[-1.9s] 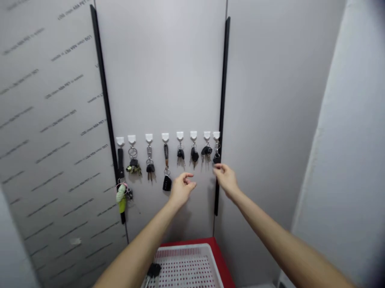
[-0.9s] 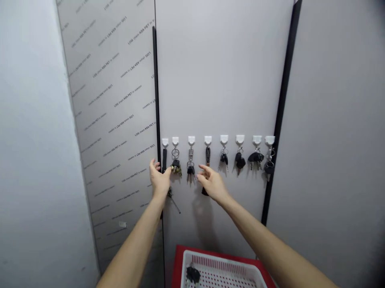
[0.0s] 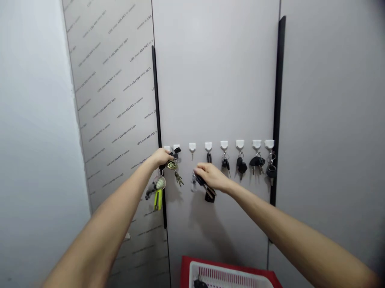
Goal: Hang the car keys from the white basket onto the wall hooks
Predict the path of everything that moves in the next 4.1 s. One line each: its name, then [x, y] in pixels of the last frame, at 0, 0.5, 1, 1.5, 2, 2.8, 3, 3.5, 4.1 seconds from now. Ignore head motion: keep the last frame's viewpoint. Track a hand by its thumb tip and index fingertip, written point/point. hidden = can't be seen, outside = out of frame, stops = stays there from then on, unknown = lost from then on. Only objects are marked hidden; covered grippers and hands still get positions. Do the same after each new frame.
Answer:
lanyard keychain with green bow: [159, 186] [180, 254] hidden hidden hidden hidden hidden hidden hidden
keys with olive charm: [174, 166] [196, 226] [210, 260] outside stops
car fob with leather strap: [209, 182] [209, 182] [209, 182] [214, 171] [203, 148] hidden hidden hidden hidden
small black key bunch: [226, 163] [226, 163] [225, 164] [226, 148] hidden hidden hidden hidden hidden
black key bunch: [241, 166] [241, 166] [241, 166] [241, 166] [241, 166] [246, 145] [261, 157] [265, 132] hidden
wide bunch of black keys: [257, 162] [257, 162] [257, 162] [257, 162] [257, 162] [257, 162] [257, 162] [257, 162] [274, 152]
left hand: [176, 158]/[174, 158] [204, 212]/[206, 209] outside/[249, 284] [213, 163]/[214, 167] [206, 136]/[207, 138] unknown
right hand: [195, 169]/[200, 175] [237, 279]/[246, 287] [225, 166]/[228, 158] [232, 151]/[227, 151] [246, 267]/[240, 267] [245, 149]/[243, 140] [251, 152]/[246, 151] [258, 140]/[253, 136] [272, 154]/[274, 154]

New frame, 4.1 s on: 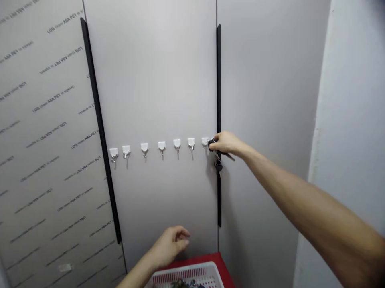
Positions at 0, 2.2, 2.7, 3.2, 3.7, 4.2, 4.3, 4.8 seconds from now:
black car key with ring: [218, 165] [181, 205] hidden hidden hidden hidden hidden hidden
left hand: [189, 245]/[191, 241] outside unknown
right hand: [213, 150]/[215, 150] [182, 193]/[178, 195] unknown

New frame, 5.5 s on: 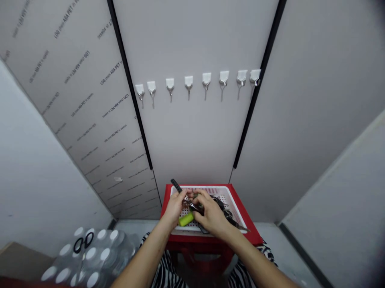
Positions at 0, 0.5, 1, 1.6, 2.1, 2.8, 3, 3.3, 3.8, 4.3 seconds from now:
lanyard keychain with green bow: [187, 218] [187, 218] [187, 218] [187, 218] [187, 218] [187, 218] [196, 212] [193, 202] [179, 197] [189, 192]
car fob with leather strap: [188, 200] [189, 195] [176, 160] [137, 116] [143, 118] [146, 124] stops
left hand: [186, 189]/[190, 192] [193, 181]/[192, 189] [178, 157]/[180, 155] [138, 110]/[142, 112] [144, 115]/[147, 117] [188, 200]/[190, 194] [196, 220]/[197, 209] [191, 206]/[192, 201] [180, 193]/[179, 187] [187, 191]/[188, 179]
right hand: [198, 214]/[194, 209] [186, 180]/[184, 181] [175, 146]/[172, 149] [136, 101]/[139, 102] [142, 107]/[142, 107] [191, 185]/[189, 184] [199, 204]/[194, 206] [204, 197]/[199, 190] [200, 198]/[196, 198] [200, 178]/[198, 174]

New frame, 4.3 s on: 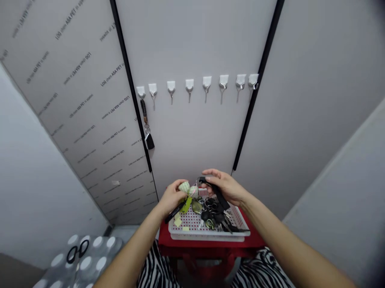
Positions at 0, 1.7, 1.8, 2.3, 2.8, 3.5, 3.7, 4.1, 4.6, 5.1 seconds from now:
lanyard keychain with green bow: [191, 194] [161, 143] [160, 140] stops
keys with olive charm: [197, 206] [197, 206] [197, 206] [200, 206] [200, 207] [184, 190] [186, 186] [188, 182] [178, 126] [174, 109]
right hand: [203, 180]/[200, 176] [151, 106]/[155, 108] [154, 111]/[158, 112] [206, 200]/[204, 197] [212, 203]/[205, 202] [206, 202]/[202, 204] [194, 192]/[189, 187] [198, 173]/[196, 178] [179, 110]/[178, 111] [173, 97]/[170, 96]

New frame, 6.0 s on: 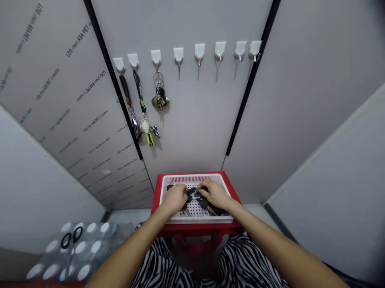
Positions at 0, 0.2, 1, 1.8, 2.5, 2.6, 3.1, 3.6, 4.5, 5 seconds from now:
keys with silver clip: [194, 194] [194, 194] [194, 183] [189, 179] [183, 98] stops
small black key bunch: hidden hidden hidden [184, 205] [184, 205] [184, 205] [184, 205] [185, 203] [181, 186] [189, 136]
left hand: [183, 195]/[188, 192] [184, 194]/[188, 195] [184, 183]/[184, 178] [184, 167]/[186, 163] [176, 101]/[181, 91] [175, 96]/[180, 87] [175, 163]/[178, 158] [181, 204]/[183, 202] [184, 179]/[184, 181] [185, 132]/[187, 126]
right hand: [200, 189]/[198, 191] [204, 180]/[202, 185] [190, 183]/[188, 182] [189, 172]/[186, 173] [176, 74]/[179, 79] [175, 72]/[177, 75] [188, 119]/[187, 120] [195, 202]/[190, 197] [189, 185]/[184, 181] [193, 123]/[193, 129]

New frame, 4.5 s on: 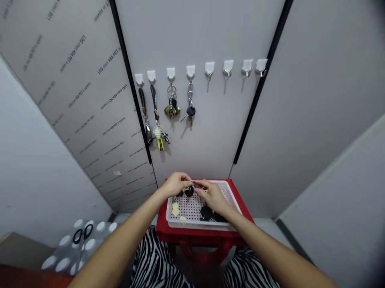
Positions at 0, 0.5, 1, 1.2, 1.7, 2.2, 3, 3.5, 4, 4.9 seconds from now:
small black key bunch: [189, 190] [198, 142] [207, 90] [206, 96] stops
black key bunch: [206, 213] [206, 213] [206, 213] [206, 213] [206, 213] [209, 213] [205, 178] [224, 111] [226, 87] [226, 93]
left hand: [192, 183]/[192, 185] [195, 139]/[196, 134] [206, 94]/[208, 87] [202, 118]/[204, 113] [203, 207]/[205, 198] [203, 215]/[206, 208] [205, 169]/[206, 162] [221, 121]/[223, 107] [225, 101]/[223, 86] [201, 201]/[204, 196]
right hand: [196, 190]/[192, 185] [202, 131]/[202, 136] [212, 75]/[214, 77] [214, 85]/[214, 86] [211, 206]/[206, 202] [211, 195]/[207, 196] [209, 174]/[206, 175] [232, 98]/[232, 102] [232, 76]/[233, 76] [211, 198]/[206, 195]

